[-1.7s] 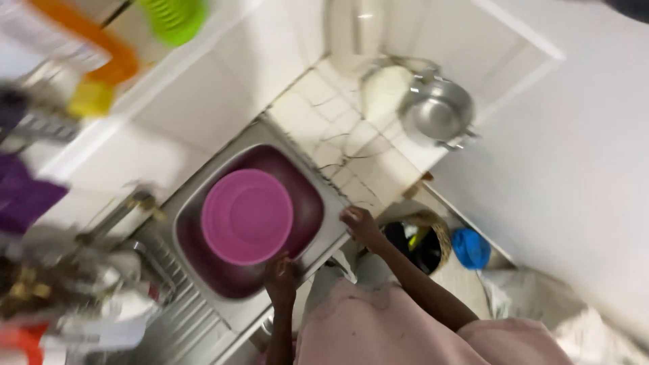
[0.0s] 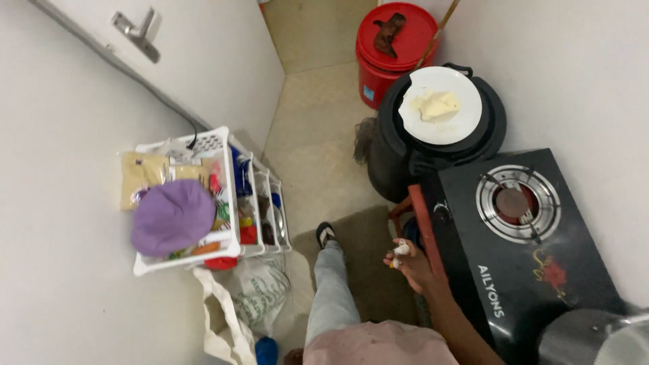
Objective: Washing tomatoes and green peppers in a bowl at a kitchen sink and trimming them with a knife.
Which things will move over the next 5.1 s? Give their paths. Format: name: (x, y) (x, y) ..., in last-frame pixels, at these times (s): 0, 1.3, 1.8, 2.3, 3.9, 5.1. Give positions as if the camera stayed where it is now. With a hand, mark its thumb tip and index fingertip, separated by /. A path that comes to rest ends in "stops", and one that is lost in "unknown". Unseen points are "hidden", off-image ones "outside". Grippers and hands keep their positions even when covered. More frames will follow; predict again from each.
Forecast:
red bucket lid: (398, 35) outside outside outside (410, 10) hidden
handful of food scraps: (399, 253) hidden (359, 78) hidden hidden hidden

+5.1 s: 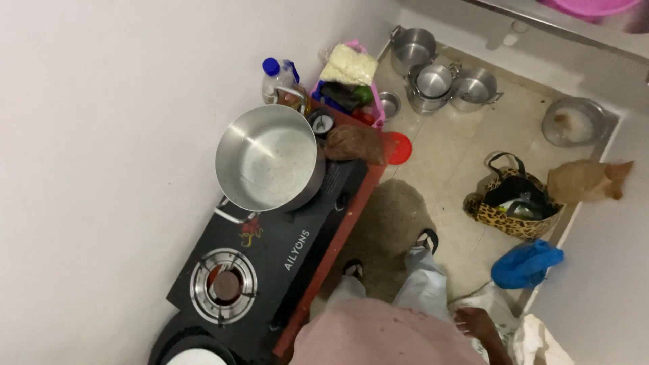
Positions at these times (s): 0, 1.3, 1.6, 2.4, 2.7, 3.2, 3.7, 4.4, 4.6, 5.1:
pink plastic bowl: (590, 6) (590, 6) (590, 6) (590, 6) (590, 6) (590, 6) (590, 6) (590, 6) (590, 6) outside
left hand: (320, 338)/(315, 353) (434, 161)/(414, 164) unknown
right hand: (463, 304)/(454, 308) (555, 166)/(571, 174) (594, 138)/(607, 141) outside outside outside outside outside outside outside

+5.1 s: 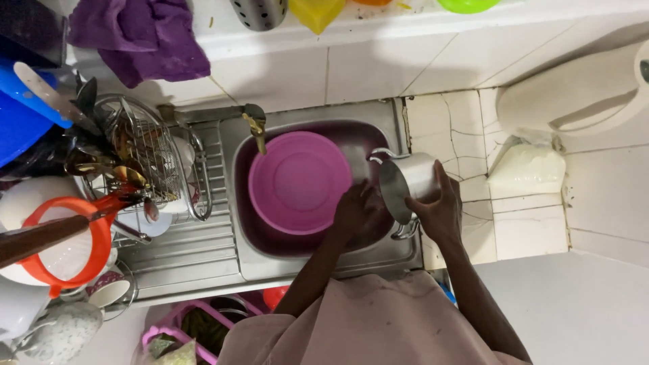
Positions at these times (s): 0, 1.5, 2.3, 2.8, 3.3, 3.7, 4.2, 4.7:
small steel pot: (409, 187) (426, 147) (467, 127) (466, 134) (477, 129) (477, 123) (485, 124) (479, 121)
plastic bag of milk: (527, 169) (522, 174) (615, 197) (563, 113) (479, 119) (477, 122) stops
left hand: (378, 208)/(373, 185) (407, 165)/(404, 152) (454, 137)/(438, 122) (465, 144)/(439, 123) (468, 146)/(439, 119) (458, 142)/(455, 105) (485, 164)/(448, 120) (463, 153)/(441, 135)
right hand: (404, 200)/(437, 161) (518, 143)/(541, 140) outside (622, 83)/(619, 89) (539, 121)/(530, 124) (480, 136)/(479, 129) (492, 157)/(501, 145) (546, 156)/(553, 153)

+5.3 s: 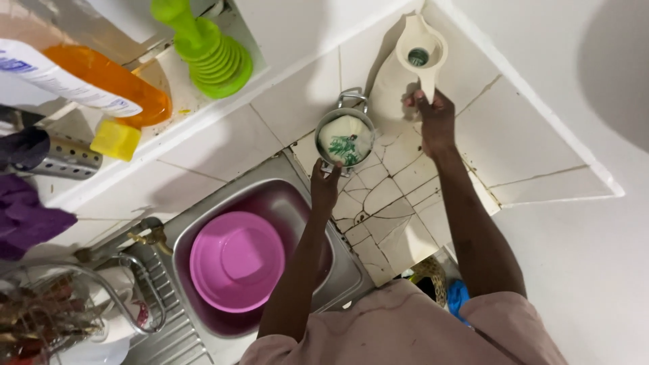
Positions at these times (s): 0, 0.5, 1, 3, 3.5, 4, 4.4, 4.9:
white cutting board: hidden hidden hidden hidden hidden hidden (465, 360) (409, 217)
cream thermos flask: (411, 69) (399, 79) stops
left hand: (344, 157)/(320, 156) (316, 185)/(306, 177) (261, 299)/(254, 287) unknown
right hand: (418, 89)/(408, 95) (439, 183)/(445, 192) (332, 210)/(333, 233) unknown

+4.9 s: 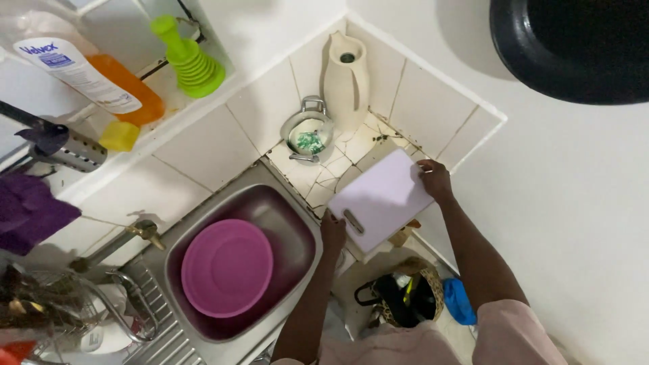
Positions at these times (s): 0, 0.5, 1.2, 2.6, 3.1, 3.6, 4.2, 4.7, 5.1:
left hand: (343, 219)/(331, 210) (314, 229)/(315, 227) (214, 271)/(213, 264) (212, 294)/(197, 285) (214, 269)/(214, 263) (223, 254)/(213, 255) (211, 262)/(224, 245) (213, 252)/(216, 250) (230, 288)/(222, 279)
right hand: (419, 173)/(418, 162) (409, 191)/(402, 184) (157, 232)/(146, 219) (142, 241)/(137, 243) (204, 267)/(205, 271) (195, 270)/(207, 266) (211, 256)/(203, 258) (206, 239)/(206, 241) (146, 233)/(140, 230)

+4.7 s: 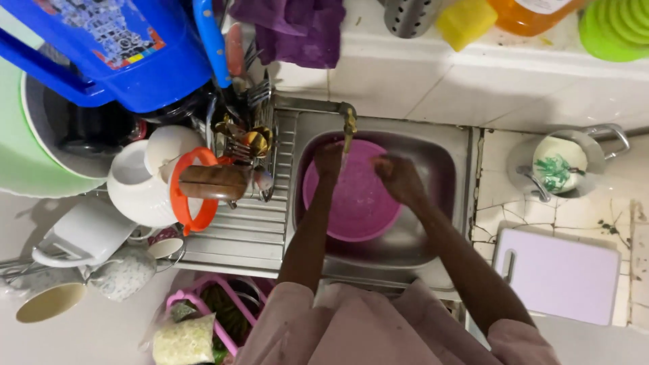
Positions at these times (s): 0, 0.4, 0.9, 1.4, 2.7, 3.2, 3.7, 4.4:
left hand: (335, 150)/(338, 150) (330, 198)/(329, 185) (330, 202)/(327, 195) (338, 221)/(327, 209) (345, 235)/(328, 219) (345, 239)/(324, 217) (332, 236)/(320, 223) (325, 252)/(325, 249)
right hand: (374, 165)/(368, 163) (354, 127)/(349, 117) (357, 123)/(350, 129) (350, 124)/(347, 134) (361, 124)/(344, 108) (431, 233)/(437, 230) (432, 272)/(452, 254) (449, 278)/(452, 264)

